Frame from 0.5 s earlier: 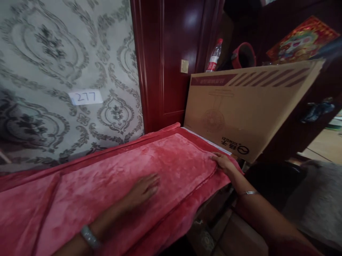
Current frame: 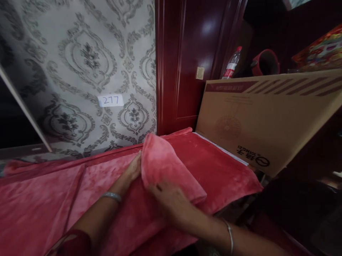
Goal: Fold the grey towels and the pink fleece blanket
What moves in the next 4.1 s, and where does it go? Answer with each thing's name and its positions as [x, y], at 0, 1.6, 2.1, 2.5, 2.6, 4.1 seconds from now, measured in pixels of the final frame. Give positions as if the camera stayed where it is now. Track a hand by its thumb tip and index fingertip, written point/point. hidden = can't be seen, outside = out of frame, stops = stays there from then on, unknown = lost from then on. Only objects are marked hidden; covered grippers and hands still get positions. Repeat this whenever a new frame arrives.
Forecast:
pink fleece blanket: [136, 196] [105, 208] [104, 210] [105, 207] [105, 202] [111, 215]
right hand: [160, 200]/[147, 190] outside [113, 255]/[110, 244] outside/[104, 250] [141, 237]/[132, 228] [191, 212]/[181, 196]

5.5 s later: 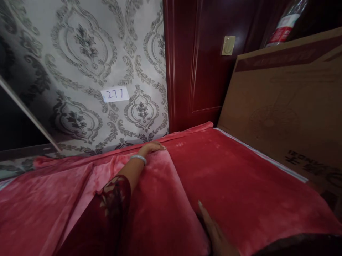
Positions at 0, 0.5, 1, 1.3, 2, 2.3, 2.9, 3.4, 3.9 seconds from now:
pink fleece blanket: [126, 203] [137, 202] [117, 223] [117, 225] [114, 213] [116, 221] [91, 236] stops
left hand: [166, 148]/[161, 150] [165, 147]/[163, 150] [140, 149]/[138, 147] [134, 157]/[132, 161] [128, 157]/[129, 160] [126, 157]/[128, 159] [140, 198]/[136, 178] [116, 236]/[132, 215] outside/[120, 247]

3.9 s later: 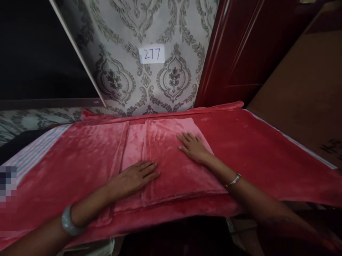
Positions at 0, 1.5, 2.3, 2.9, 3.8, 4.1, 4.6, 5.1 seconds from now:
left hand: [144, 176]/[161, 175] [154, 154]/[155, 140] [168, 145]/[163, 130] [161, 132]/[154, 124] [168, 181]/[170, 157] [144, 174]/[146, 163] [112, 167]/[118, 162] [121, 162]/[120, 149]
right hand: [178, 146]/[177, 136] [168, 175]/[159, 164] [177, 133]/[177, 127] [178, 126]/[180, 122] [191, 168]/[188, 154] [190, 168]/[187, 155] [191, 170]/[188, 155] [192, 171]/[188, 156]

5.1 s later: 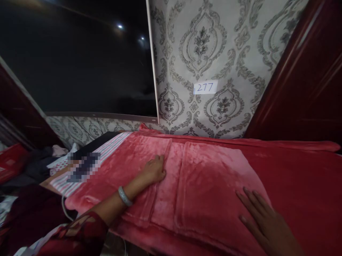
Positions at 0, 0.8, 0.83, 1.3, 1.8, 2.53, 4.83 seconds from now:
left hand: [163, 171]/[163, 159] [155, 190]/[163, 170] [155, 192]/[163, 171] [143, 205]/[159, 188] [150, 207]/[165, 191] [160, 178]/[162, 162] [140, 167]/[147, 151]
right hand: [241, 215]/[235, 192] [187, 161]/[185, 153] [184, 157]/[183, 150] [167, 146]/[167, 140] [174, 147]/[171, 140] [165, 144]/[167, 137] unknown

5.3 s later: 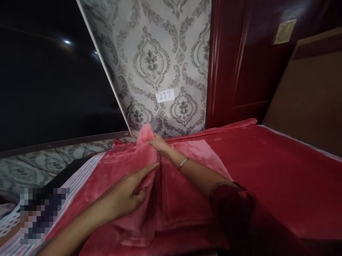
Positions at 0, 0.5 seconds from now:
pink fleece blanket: [166, 185] [197, 183]
left hand: [143, 192]/[157, 164] [220, 184]/[220, 181]
right hand: [147, 143]/[147, 139] [211, 151]/[209, 146]

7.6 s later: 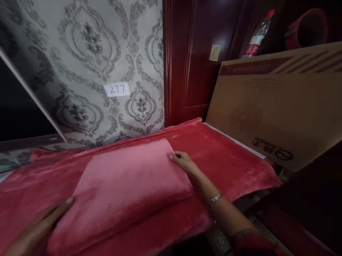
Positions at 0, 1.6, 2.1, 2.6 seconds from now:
pink fleece blanket: [128, 188] [141, 187] [138, 186] [135, 186]
right hand: [168, 157]/[170, 160] [160, 144]/[162, 146] [165, 142]/[169, 147] [164, 141]/[169, 146]

